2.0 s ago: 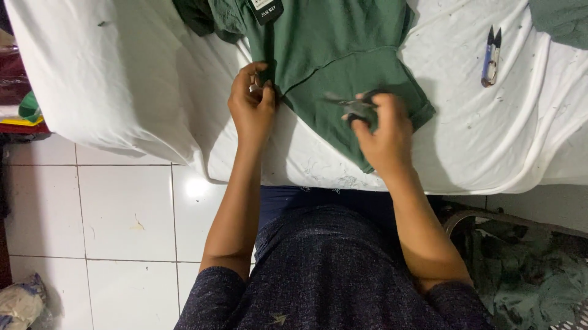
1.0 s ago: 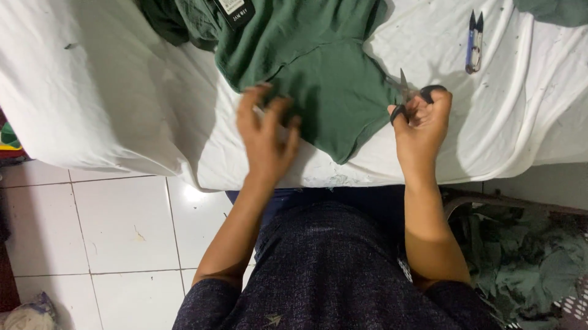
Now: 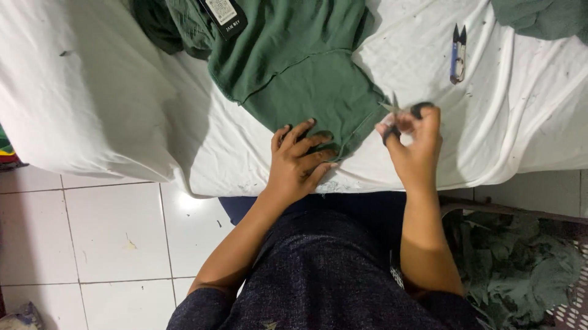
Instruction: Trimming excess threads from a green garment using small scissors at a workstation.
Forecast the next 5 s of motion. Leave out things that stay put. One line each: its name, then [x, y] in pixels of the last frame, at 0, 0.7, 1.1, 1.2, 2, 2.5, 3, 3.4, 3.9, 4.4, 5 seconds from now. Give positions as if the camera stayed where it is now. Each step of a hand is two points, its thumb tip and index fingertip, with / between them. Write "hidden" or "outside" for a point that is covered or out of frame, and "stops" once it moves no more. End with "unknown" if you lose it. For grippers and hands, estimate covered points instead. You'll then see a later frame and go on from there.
green collared shirt with hang tag: [289, 55] [278, 38] [298, 46] [296, 43] [298, 72] [301, 73] [292, 75] [295, 74] [297, 69] [291, 73] [297, 75]
small black-handled scissors: [401, 116] [313, 144] [445, 95] [418, 105] [430, 120] [288, 65] [345, 137] [287, 71] [330, 158] [298, 66] [324, 102]
left hand: [339, 164]/[336, 157] [235, 56]/[202, 45] [310, 127]/[289, 103] [309, 131]/[293, 106] [243, 121]/[239, 128] [258, 87]/[258, 74] [256, 88]/[257, 79] [256, 91]/[257, 84] [262, 55]/[262, 41] [263, 50]/[263, 49] [256, 59]/[252, 67]
right hand: [379, 127]/[406, 115] [308, 152]/[324, 124] [438, 112]/[461, 93] [409, 109]/[434, 89] [392, 122]/[419, 98] [281, 82]/[301, 57] [322, 143]/[334, 119] [291, 80]/[306, 60] [320, 153]/[326, 156] [296, 77]/[312, 62] [306, 110]/[326, 95]

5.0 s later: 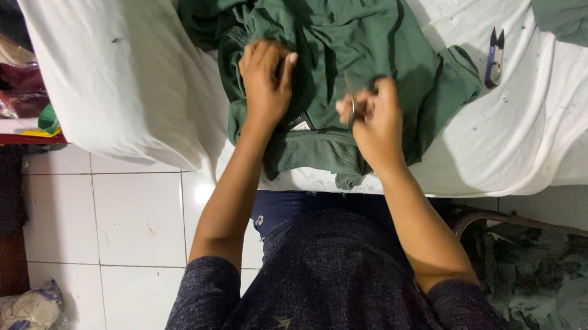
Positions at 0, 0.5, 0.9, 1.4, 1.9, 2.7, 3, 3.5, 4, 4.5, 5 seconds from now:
green collared shirt with hang tag: [331, 73] [323, 80] [335, 89] [335, 100] [340, 105] [324, 103] [329, 96] [329, 94] [335, 92] [337, 84] [330, 78]
small black-handled scissors: [356, 101] [340, 65] [354, 210] [360, 177] [371, 185] [435, 117] [391, 122] [430, 131] [384, 116] [395, 121] [396, 171]
left hand: [293, 55]/[288, 63] [291, 109]/[292, 109] [276, 123]/[279, 118] [272, 166]/[266, 166] [275, 174]/[272, 162] [232, 126]/[238, 126] [278, 128]/[260, 104] [289, 139]/[294, 133] [329, 123]/[332, 113] [334, 115]/[338, 94] [341, 105]/[346, 98]
right hand: [337, 108]/[359, 94] [331, 75]/[347, 61] [351, 206]/[351, 190] [364, 165]/[364, 161] [374, 170]/[376, 168] [423, 104]/[440, 111] [385, 127]/[404, 114] [400, 122]/[433, 99] [371, 115]/[393, 109] [382, 120]/[395, 110] [372, 170]/[389, 158]

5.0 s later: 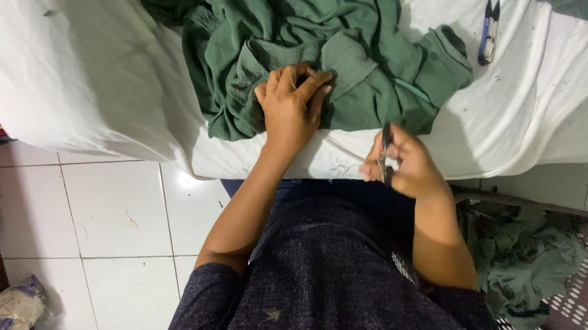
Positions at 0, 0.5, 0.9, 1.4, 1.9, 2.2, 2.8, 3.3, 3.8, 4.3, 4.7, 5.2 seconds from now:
small black-handled scissors: [384, 158] [373, 81] [406, 110] [344, 98] [359, 168] [386, 137] [359, 83] [360, 78] [305, 37] [376, 39] [349, 84] [352, 27]
left hand: [326, 86]/[330, 78] [322, 123]/[310, 129] [328, 108]/[328, 104] [314, 89]/[316, 61] [314, 90]/[312, 65] [312, 101]/[309, 87] [309, 103]/[303, 80] [306, 93]/[307, 92] [262, 56]/[266, 36] [244, 55]/[250, 41] [217, 79]/[223, 67] [242, 72]/[242, 76]
right hand: [359, 156]/[377, 143] [367, 80]/[385, 77] [380, 99]/[404, 101] [351, 101]/[357, 87] [343, 177]/[353, 152] [353, 155]/[381, 106] [329, 93]/[370, 47] [352, 88]/[374, 69] [316, 54]/[329, 27] [348, 43]/[376, 34] [334, 96]/[352, 81] [333, 32]/[358, 21]

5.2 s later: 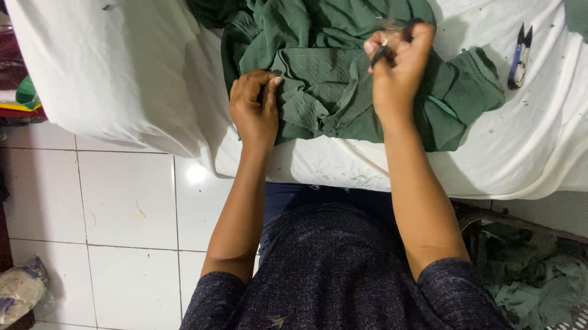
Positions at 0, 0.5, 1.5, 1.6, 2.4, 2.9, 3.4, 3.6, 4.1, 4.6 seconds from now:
small black-handled scissors: [390, 41] [383, 96] [345, 71] [357, 107] [333, 150] [336, 151] [321, 76] [304, 64] [308, 66] [329, 60]
left hand: [277, 77]/[277, 80] [247, 87]/[250, 92] [275, 128]/[275, 119] [284, 115]/[281, 105] [284, 110]/[284, 114] [290, 165]/[281, 177] [273, 99]/[260, 94] [268, 97]/[263, 97] [261, 102]/[260, 107] [278, 165]/[275, 170]
right hand: [369, 44]/[397, 36] [353, 95]/[382, 86] [328, 89]/[346, 68] [330, 112]/[345, 78] [316, 167]/[326, 161] [319, 168]/[326, 163] [308, 93]/[335, 75] [299, 81]/[321, 65] [294, 78]/[323, 64] [315, 72]/[341, 65]

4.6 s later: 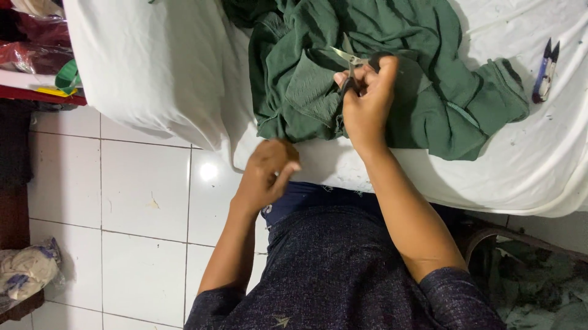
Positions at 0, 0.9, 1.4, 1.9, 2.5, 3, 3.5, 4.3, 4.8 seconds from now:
small black-handled scissors: [354, 64] [372, 78] [366, 80] [369, 78] [356, 85] [372, 84] [404, 76] [412, 91] [418, 77]
left hand: [298, 162]/[293, 167] [287, 95]/[288, 107] [308, 73]/[305, 74] [306, 84]/[305, 86] [320, 98]/[320, 103] [282, 133]/[290, 137] [313, 165]/[314, 171] [313, 100]/[309, 85] [322, 100]/[323, 81]
right hand: [339, 75]/[366, 69] [354, 82]/[379, 75] [349, 84]/[374, 77] [350, 81]/[373, 75] [340, 86]/[361, 81] [345, 91]/[376, 83] [375, 79]/[400, 73] [405, 93]/[426, 84] [405, 84]/[436, 76]

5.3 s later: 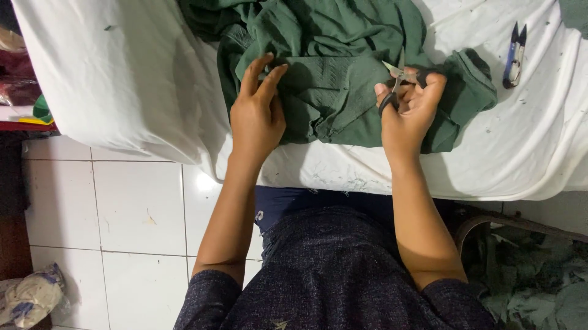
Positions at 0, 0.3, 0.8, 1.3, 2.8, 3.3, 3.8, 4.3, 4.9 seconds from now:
small black-handled scissors: [401, 79] [413, 89] [332, 105] [346, 89] [409, 96] [380, 62] [398, 68] [401, 68] [412, 125]
left hand: [269, 100]/[285, 68] [263, 96]/[273, 85] [260, 94]/[275, 85] [260, 99]/[267, 87] [332, 119]/[323, 111] [278, 94]/[290, 83] [257, 67]/[250, 64] [270, 85]/[261, 62] [271, 131]/[273, 115]
right hand: [381, 88]/[413, 84] [374, 92]/[409, 61] [319, 105]/[335, 90] [326, 96]/[351, 85] [377, 99]/[403, 88] [366, 75]/[398, 59] [386, 78]/[416, 61] [383, 83]/[415, 63] [399, 130]/[411, 115]

